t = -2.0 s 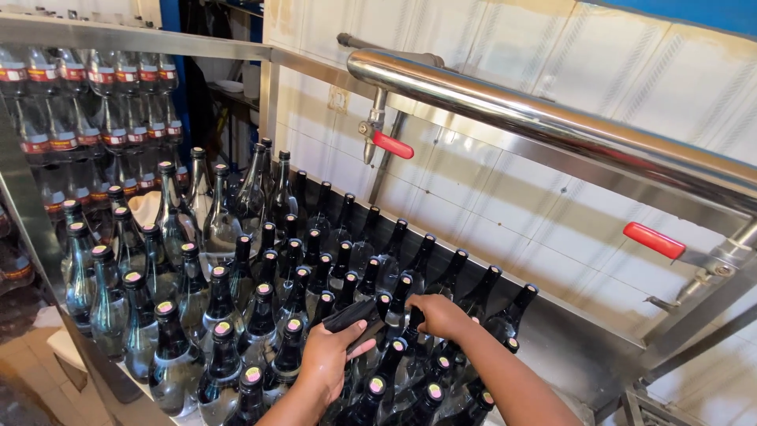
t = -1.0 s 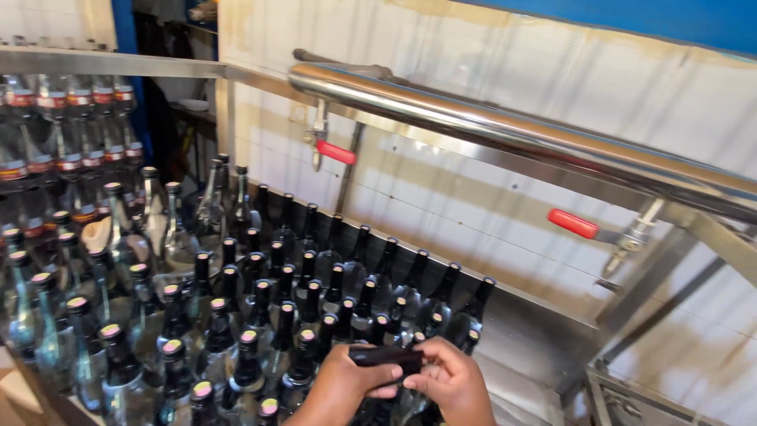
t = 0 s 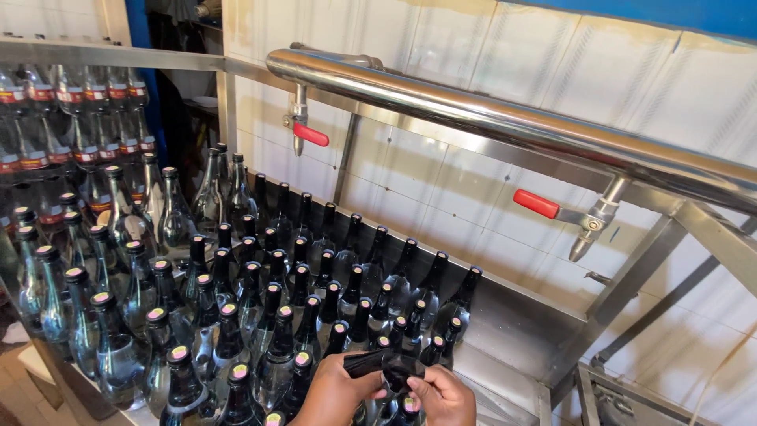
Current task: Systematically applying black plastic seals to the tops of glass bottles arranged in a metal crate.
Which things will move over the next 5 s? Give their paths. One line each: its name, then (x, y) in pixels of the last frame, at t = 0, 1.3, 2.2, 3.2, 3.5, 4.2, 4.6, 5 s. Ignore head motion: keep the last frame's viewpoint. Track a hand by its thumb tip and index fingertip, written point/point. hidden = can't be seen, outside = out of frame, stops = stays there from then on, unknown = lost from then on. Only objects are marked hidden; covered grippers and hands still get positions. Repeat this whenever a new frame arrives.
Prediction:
stack of black plastic seals: (368, 362) (329, 340) (318, 337) (318, 337) (310, 338) (318, 336) stops
black plastic seal: (401, 367) (413, 305) (383, 271) (380, 294) stops
left hand: (383, 371)/(385, 371) (342, 346)/(346, 337) (338, 342)/(341, 334) (337, 336)/(339, 330) (333, 337)/(335, 328) (337, 343)/(342, 336) (339, 345)/(341, 343) (336, 340)/(339, 336)
right hand: (409, 379)/(413, 391) (426, 311)/(416, 320) (377, 280)/(375, 267) (377, 304)/(378, 276) (333, 339)/(338, 316) (355, 331)/(365, 333) (363, 326)/(360, 321) (382, 329)/(371, 332)

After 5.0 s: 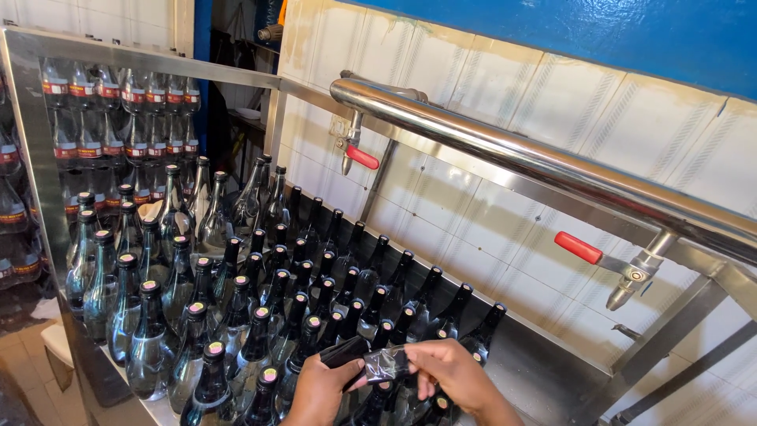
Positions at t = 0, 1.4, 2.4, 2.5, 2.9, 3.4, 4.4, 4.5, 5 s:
stack of black plastic seals: (344, 353) (341, 351) (360, 361) (378, 364) (418, 405) (420, 410) (344, 352) (342, 350) (338, 350)
black plastic seal: (386, 363) (405, 363) hidden hidden hidden hidden hidden hidden hidden
black plastic seal: hidden hidden hidden hidden (450, 423) outside (421, 346) (420, 342) (408, 353)
left hand: (363, 359)/(366, 356) (358, 355)/(361, 354) (381, 370)/(379, 361) (397, 380)/(396, 371) outside/(443, 416) (432, 424)/(440, 421) (357, 360)/(357, 355) (354, 359)/(354, 354) (351, 357)/(350, 353)
right hand: (409, 355)/(398, 356) (399, 373)/(392, 351) (404, 360)/(405, 340) (407, 382)/(410, 361) (456, 421)/outside outside (420, 335)/(417, 337) (415, 328)/(418, 325) (406, 360)/(407, 347)

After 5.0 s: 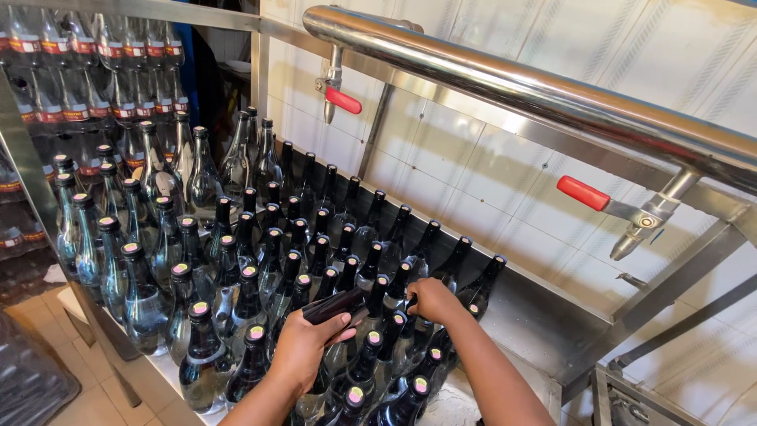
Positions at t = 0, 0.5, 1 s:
left hand: (347, 314)/(347, 310) (349, 316)/(351, 312) (359, 321)/(363, 311)
right hand: (408, 314)/(409, 301) (408, 318)/(409, 291) (371, 305)/(383, 318)

